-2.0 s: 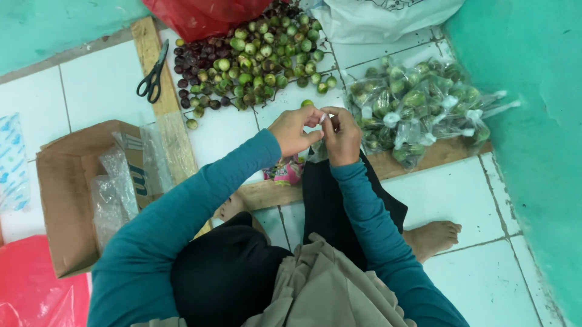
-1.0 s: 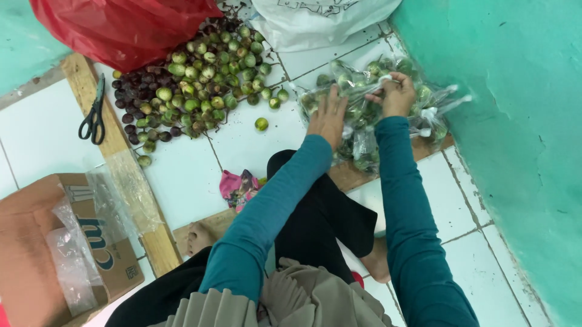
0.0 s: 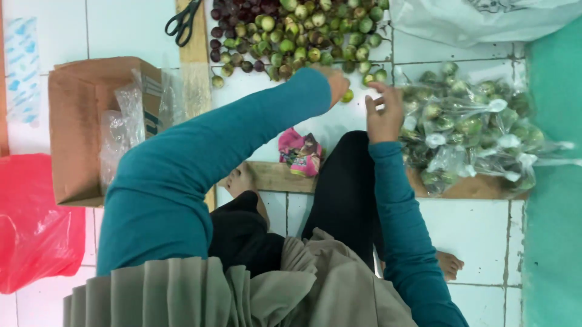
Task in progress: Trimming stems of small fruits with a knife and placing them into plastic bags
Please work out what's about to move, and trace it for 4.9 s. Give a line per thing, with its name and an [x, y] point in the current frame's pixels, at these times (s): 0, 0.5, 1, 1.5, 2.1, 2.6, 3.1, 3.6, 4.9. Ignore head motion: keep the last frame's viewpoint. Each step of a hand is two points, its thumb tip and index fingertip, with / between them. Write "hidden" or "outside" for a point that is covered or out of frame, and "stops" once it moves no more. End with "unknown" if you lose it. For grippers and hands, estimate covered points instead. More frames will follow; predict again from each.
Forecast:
pink patterned cloth: [300, 152] [292, 154] [278, 141] [272, 141] [279, 135] [290, 129] [283, 136] [278, 133] [228, 160]
left hand: [329, 94]/[333, 94] [292, 145]/[294, 128] [279, 127]/[283, 120] [246, 74]/[248, 68] [266, 65]/[267, 43] [271, 75]/[269, 68] [294, 122]/[298, 119] [290, 119]/[294, 115] [253, 108]/[267, 111]
right hand: [370, 96]/[371, 83] [295, 135]/[297, 135] [279, 123]/[280, 119] [281, 123]/[281, 121] [294, 116]/[294, 112] [311, 104]/[312, 100] [296, 110]/[295, 112] [289, 112]/[290, 106] [241, 129]/[254, 109]

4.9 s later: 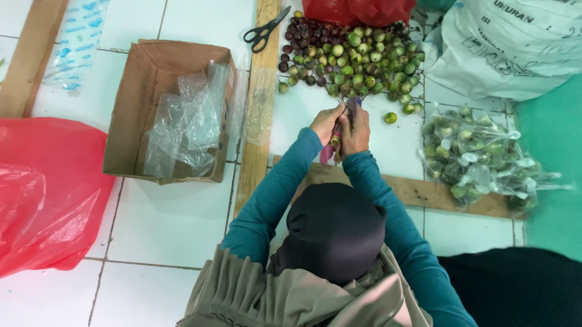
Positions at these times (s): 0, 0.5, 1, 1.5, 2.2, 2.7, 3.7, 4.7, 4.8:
pink patterned cloth: [338, 134] [340, 102] [402, 77] [383, 96] [380, 107] [377, 104] [372, 92] [372, 87] [371, 106]
small round green fruit: hidden [333, 68] [392, 44] [366, 95] [363, 91] [360, 85] [359, 87] [362, 83] [364, 81]
left hand: [349, 101]/[350, 109] [343, 65]/[339, 64] [405, 58]/[393, 52] [376, 98]/[367, 96] [372, 96]/[364, 87] [368, 91]/[364, 79] [372, 85]/[364, 81] [375, 84]/[366, 76] [373, 85]/[365, 75]
right hand: [341, 114]/[353, 100] [347, 54]/[346, 51] [402, 36]/[402, 38] [381, 87]/[374, 76] [381, 89]/[376, 76] [377, 88]/[371, 76] [372, 78]/[371, 69] [373, 69]/[372, 64] [373, 64]/[371, 70]

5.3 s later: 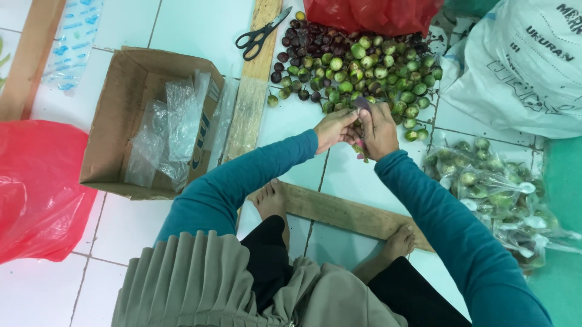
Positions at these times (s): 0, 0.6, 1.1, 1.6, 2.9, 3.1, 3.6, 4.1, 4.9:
pink patterned cloth: [361, 129] [357, 143] [355, 129] [358, 139] [354, 159] [347, 162] [344, 161] [349, 160] [364, 163]
small round green fruit: [354, 124] [350, 132] [347, 130] [347, 122] [329, 116] [331, 123] [336, 140] stops
empty clear plastic bag: [246, 117] [246, 117] [246, 117] [246, 117] [246, 117] [246, 117] [246, 117] [257, 109] [337, 141]
left hand: [357, 113]/[363, 112] [353, 119]/[357, 125] [349, 114]/[354, 121] [349, 108]/[350, 116] [332, 106]/[333, 111] [344, 131]/[341, 132] [269, 123]/[276, 118] [266, 115]/[269, 112] [325, 146]/[338, 127]
right hand: [364, 112]/[362, 100] [354, 119]/[356, 109] [356, 126]/[355, 108] [352, 127]/[357, 109] [352, 134]/[355, 123] [350, 131]/[353, 131] [342, 135]/[352, 140] [349, 134]/[357, 138] [353, 147]/[355, 143]

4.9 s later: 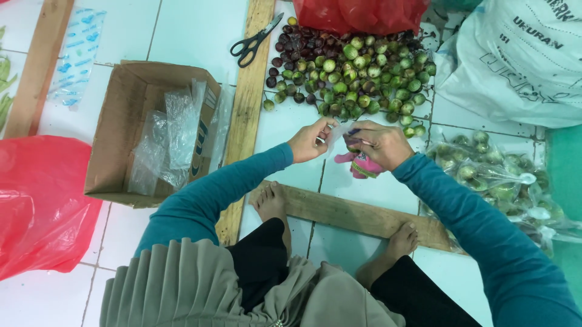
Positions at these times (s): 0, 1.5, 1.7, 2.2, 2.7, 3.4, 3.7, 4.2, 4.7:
pink patterned cloth: [362, 159] [352, 159] [357, 160] [361, 149] [359, 154] [366, 169] [368, 160] [354, 124] [350, 130]
empty clear plastic bag: [333, 138] [341, 129] [340, 130] [344, 135] [340, 142] [345, 149] [352, 161] [366, 184] [366, 184]
left hand: [324, 145]/[336, 125] [331, 133]/[337, 118] [325, 126]/[330, 114] [338, 134]/[341, 126] [343, 129]/[347, 130] [333, 131]/[336, 135] [339, 120]/[335, 121] [323, 117]/[325, 116] [325, 121]/[326, 119]
right hand: [350, 144]/[352, 140] [347, 154]/[351, 152] [354, 154]/[352, 150] [350, 139]/[356, 130] [345, 143]/[355, 132] [363, 148]/[364, 141] [365, 137]/[365, 129] [348, 99]/[349, 98] [340, 100]/[348, 103]

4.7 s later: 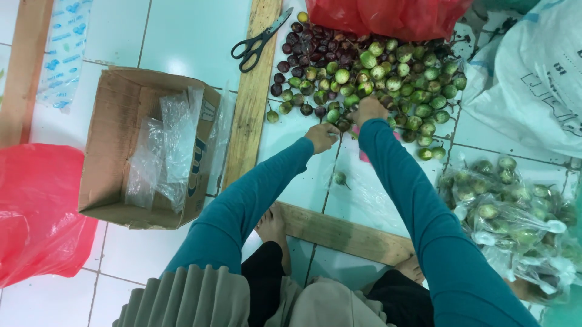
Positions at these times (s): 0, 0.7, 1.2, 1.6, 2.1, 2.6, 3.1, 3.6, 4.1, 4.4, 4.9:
pink patterned cloth: [363, 145] [364, 151] [398, 146] [409, 182] [405, 191] [397, 177] [397, 182] [402, 185] [408, 178] [398, 191] [394, 183]
round pale green fruit: hidden [357, 111] [383, 128] [403, 148] [394, 175] [384, 171] [385, 172] [391, 165] [383, 160] [388, 168] [382, 167]
left hand: [336, 137]/[337, 133] [360, 110]/[353, 106] [391, 138]/[391, 117] [414, 150]/[414, 133] [407, 173]/[403, 158] [395, 168]/[388, 157] [399, 175]/[393, 160] [397, 168]/[397, 153] [373, 153]/[392, 166] [382, 160]/[400, 172] [376, 157]/[392, 164]
right hand: [354, 113]/[363, 114] [366, 129]/[373, 121] [395, 139]/[402, 117] [411, 153]/[421, 134] [403, 170]/[406, 154] [391, 166]/[396, 151] [392, 166]/[395, 152] [401, 159]/[399, 148] [407, 157]/[407, 144] [395, 150]/[397, 142] [386, 163]/[387, 152]

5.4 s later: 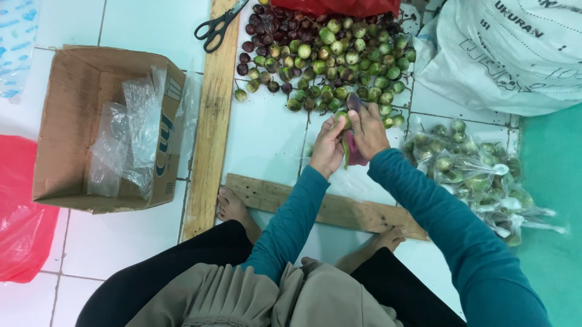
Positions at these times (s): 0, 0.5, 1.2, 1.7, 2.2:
pink patterned cloth: [353, 136] [349, 130] [369, 122] [353, 138] [362, 147]
left hand: [342, 116]/[342, 115] [344, 124]/[339, 124] [359, 126]/[346, 105] [349, 130]/[340, 115] [356, 132]/[344, 113]
right hand: [353, 111]/[352, 104] [340, 116]/[343, 112] [363, 94]/[373, 101] [339, 113]/[348, 106] [356, 112]/[360, 106]

